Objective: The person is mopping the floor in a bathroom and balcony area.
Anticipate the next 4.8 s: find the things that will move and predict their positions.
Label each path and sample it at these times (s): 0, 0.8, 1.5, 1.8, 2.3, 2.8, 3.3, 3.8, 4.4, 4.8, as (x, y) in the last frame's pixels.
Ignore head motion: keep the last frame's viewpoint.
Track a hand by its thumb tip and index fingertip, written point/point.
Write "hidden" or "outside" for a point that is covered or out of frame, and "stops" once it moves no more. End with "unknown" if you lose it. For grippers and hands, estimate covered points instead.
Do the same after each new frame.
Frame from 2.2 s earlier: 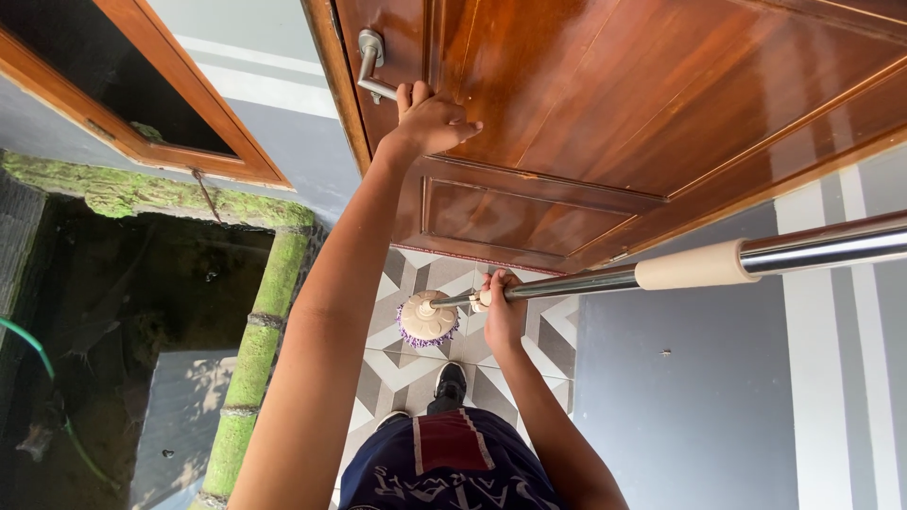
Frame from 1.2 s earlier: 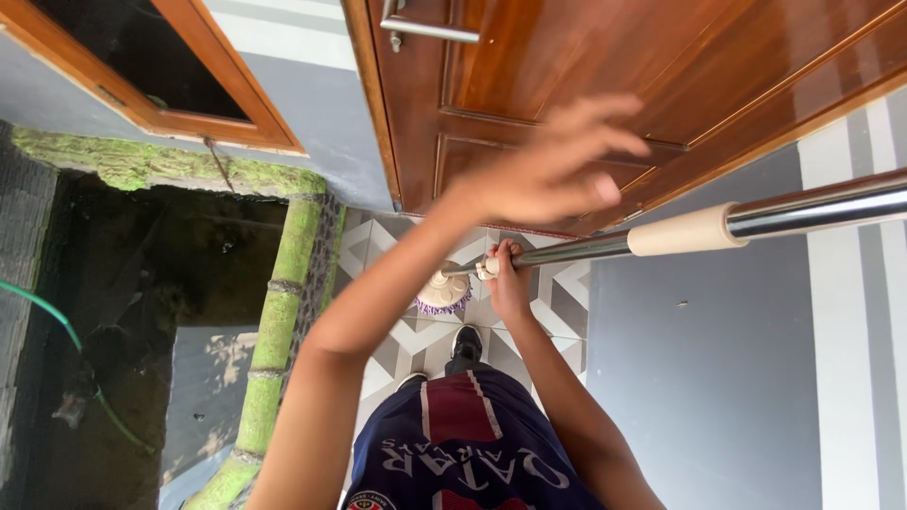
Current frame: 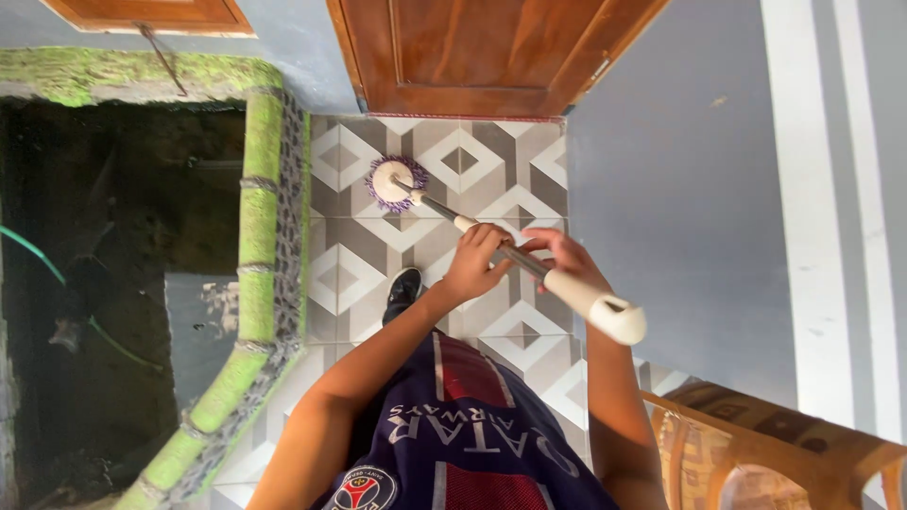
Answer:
spin mop with purple head and metal pole: (465, 224) (482, 317) (437, 318) (417, 313) (417, 346) (381, 321) (375, 356) (381, 303) (381, 306) (437, 370)
left hand: (513, 262)/(510, 241) (502, 357)/(508, 325) (459, 366)/(468, 351) (439, 360)/(438, 347) (412, 344)/(413, 335) (409, 367)/(414, 356) (434, 368)/(422, 385) (431, 332)/(431, 322) (399, 369)/(407, 352) (484, 422)/(483, 428)
right hand: (533, 262)/(526, 235) (540, 403)/(542, 395) (486, 389)/(490, 389) (447, 395)/(451, 396) (470, 462)/(478, 464) (414, 374)/(420, 381) (402, 479)/(402, 453) (422, 398)/(418, 405) (402, 392)/(397, 393) (486, 485)/(475, 474)

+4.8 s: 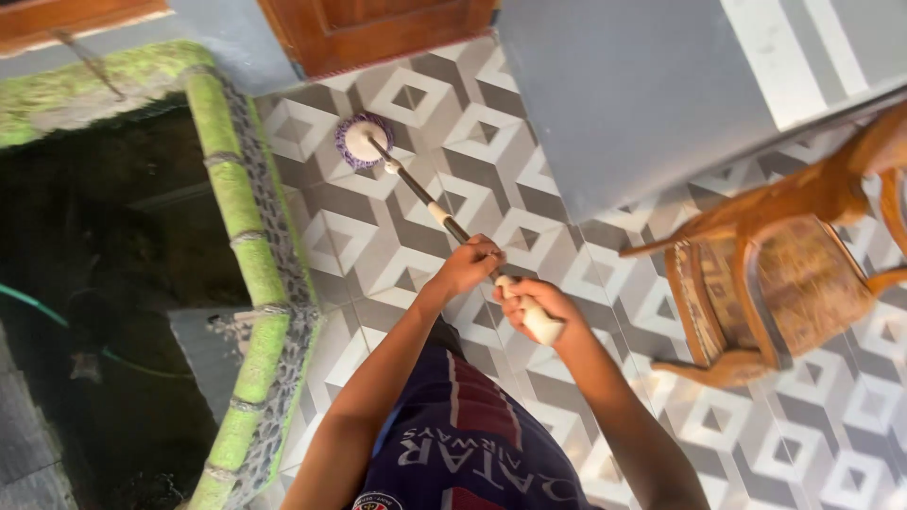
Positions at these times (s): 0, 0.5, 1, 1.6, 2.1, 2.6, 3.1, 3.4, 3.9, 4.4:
spin mop with purple head and metal pole: (438, 213) (440, 198) (475, 174) (452, 165) (474, 161) (503, 171) (566, 231) (544, 230) (609, 215) (539, 159)
left hand: (497, 253)/(499, 262) (472, 252)/(473, 253) (522, 222)/(507, 237) (482, 222)/(477, 224) (506, 221)/(493, 231) (542, 245)/(535, 252) (588, 280)/(586, 281) (551, 304)/(560, 282) (617, 258)/(623, 258) (575, 236)/(574, 220)
right hand: (515, 286)/(502, 284) (458, 279)/(458, 277) (537, 245)/(516, 234) (466, 266)/(464, 267) (501, 268)/(499, 234) (554, 276)/(540, 270) (611, 321)/(602, 290) (580, 320)/(574, 297) (713, 296)/(697, 274) (593, 248)/(586, 238)

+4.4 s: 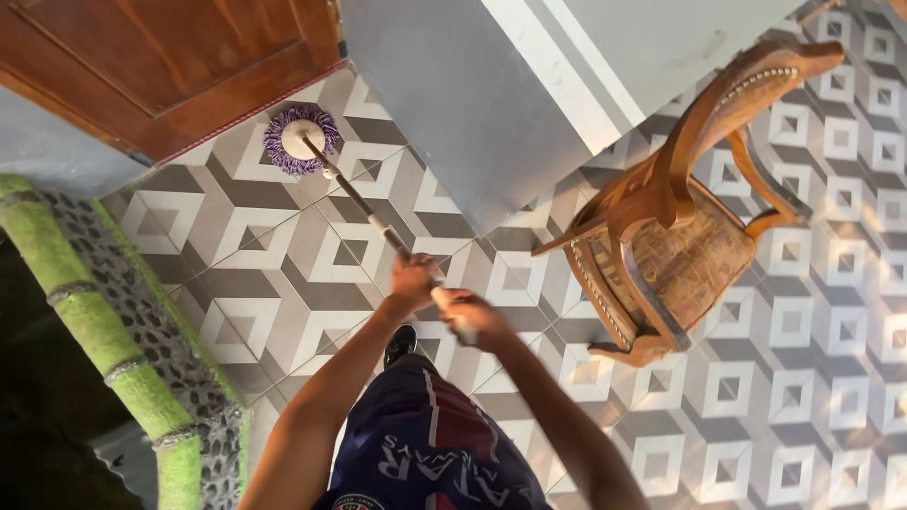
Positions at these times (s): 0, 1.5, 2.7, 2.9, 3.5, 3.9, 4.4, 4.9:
spin mop with purple head and metal pole: (378, 224) (526, 268) (465, 283) (434, 286) (330, 358) (291, 351) (243, 361) (257, 434)
left hand: (441, 287)/(437, 271) (582, 331)/(571, 318) (476, 324)/(481, 311) (452, 339)/(457, 316) (385, 370)/(375, 376) (364, 354)/(350, 348) (302, 387)/(302, 368) (342, 402)/(328, 404)
right hand: (452, 305)/(446, 292) (633, 346)/(624, 325) (508, 382)/(499, 346) (470, 388)/(464, 363) (418, 453)/(402, 426) (400, 407)/(393, 405) (336, 441)/(329, 428) (366, 498)/(350, 476)

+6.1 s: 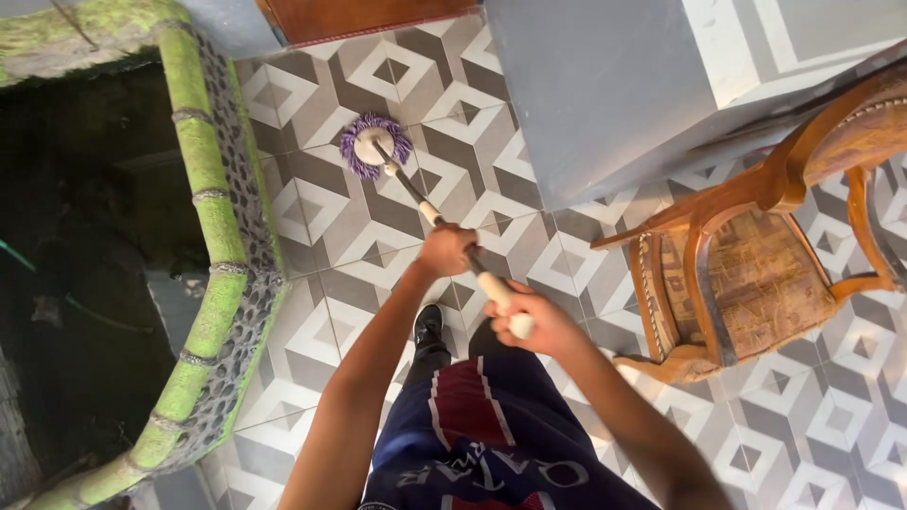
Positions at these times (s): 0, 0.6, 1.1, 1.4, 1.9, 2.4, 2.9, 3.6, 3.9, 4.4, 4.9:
spin mop with purple head and metal pole: (429, 213) (455, 335) outside outside outside outside outside outside outside outside outside
left hand: (480, 252)/(470, 248) (522, 327)/(504, 335) (463, 496)/outside (428, 504)/outside (437, 494)/(431, 507) outside outside outside outside outside outside
right hand: (508, 310)/(488, 282) (567, 399)/(535, 374) outside outside outside outside outside outside outside outside outside

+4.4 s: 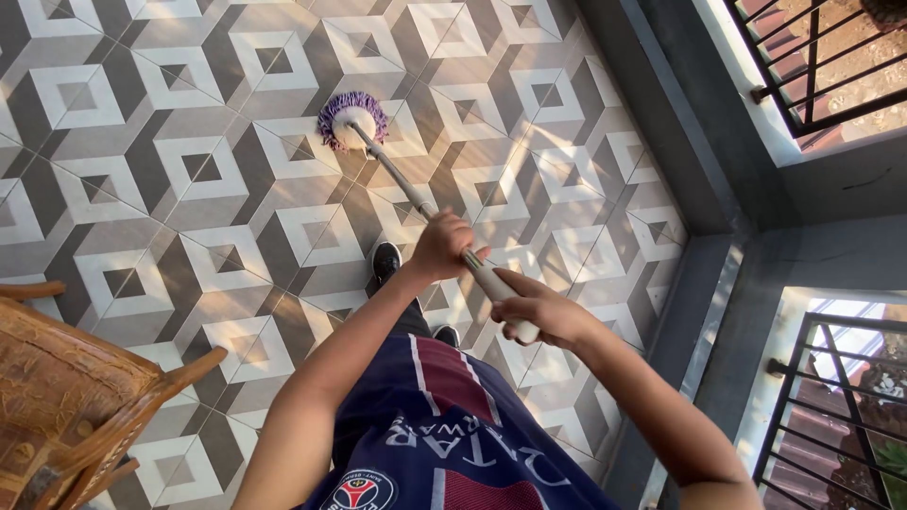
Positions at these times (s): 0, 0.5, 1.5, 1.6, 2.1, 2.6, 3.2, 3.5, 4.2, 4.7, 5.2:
spin mop with purple head and metal pole: (418, 201) (324, 92) outside outside outside outside outside outside outside outside outside
left hand: (486, 254)/(462, 250) (374, 165)/(374, 151) (372, 10)/outside outside outside outside outside outside outside outside outside
right hand: (499, 307)/(490, 272) (369, 189)/(372, 172) outside outside outside outside outside outside outside outside outside

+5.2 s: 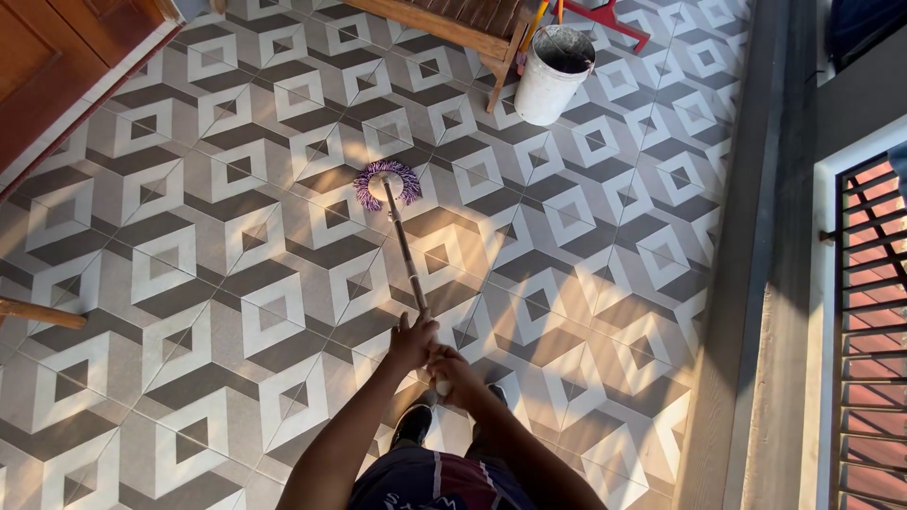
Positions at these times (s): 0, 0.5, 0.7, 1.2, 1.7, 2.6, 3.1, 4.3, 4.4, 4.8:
spin mop with purple head and metal pole: (411, 269) (506, 271) (475, 264) (549, 240) (423, 190) (383, 102) outside outside outside outside
left hand: (436, 340)/(438, 320) (549, 302)/(531, 308) (517, 329)/(509, 317) (607, 277)/(591, 276) (463, 264)/(466, 242) (421, 180)/(421, 154) (440, 24)/(433, 20) outside outside outside
right hand: (430, 367)/(430, 346) (569, 331)/(558, 312) (512, 350)/(503, 330) (661, 266)/(649, 268) (475, 273)/(471, 261) (422, 164)/(414, 152) outside outside outside outside

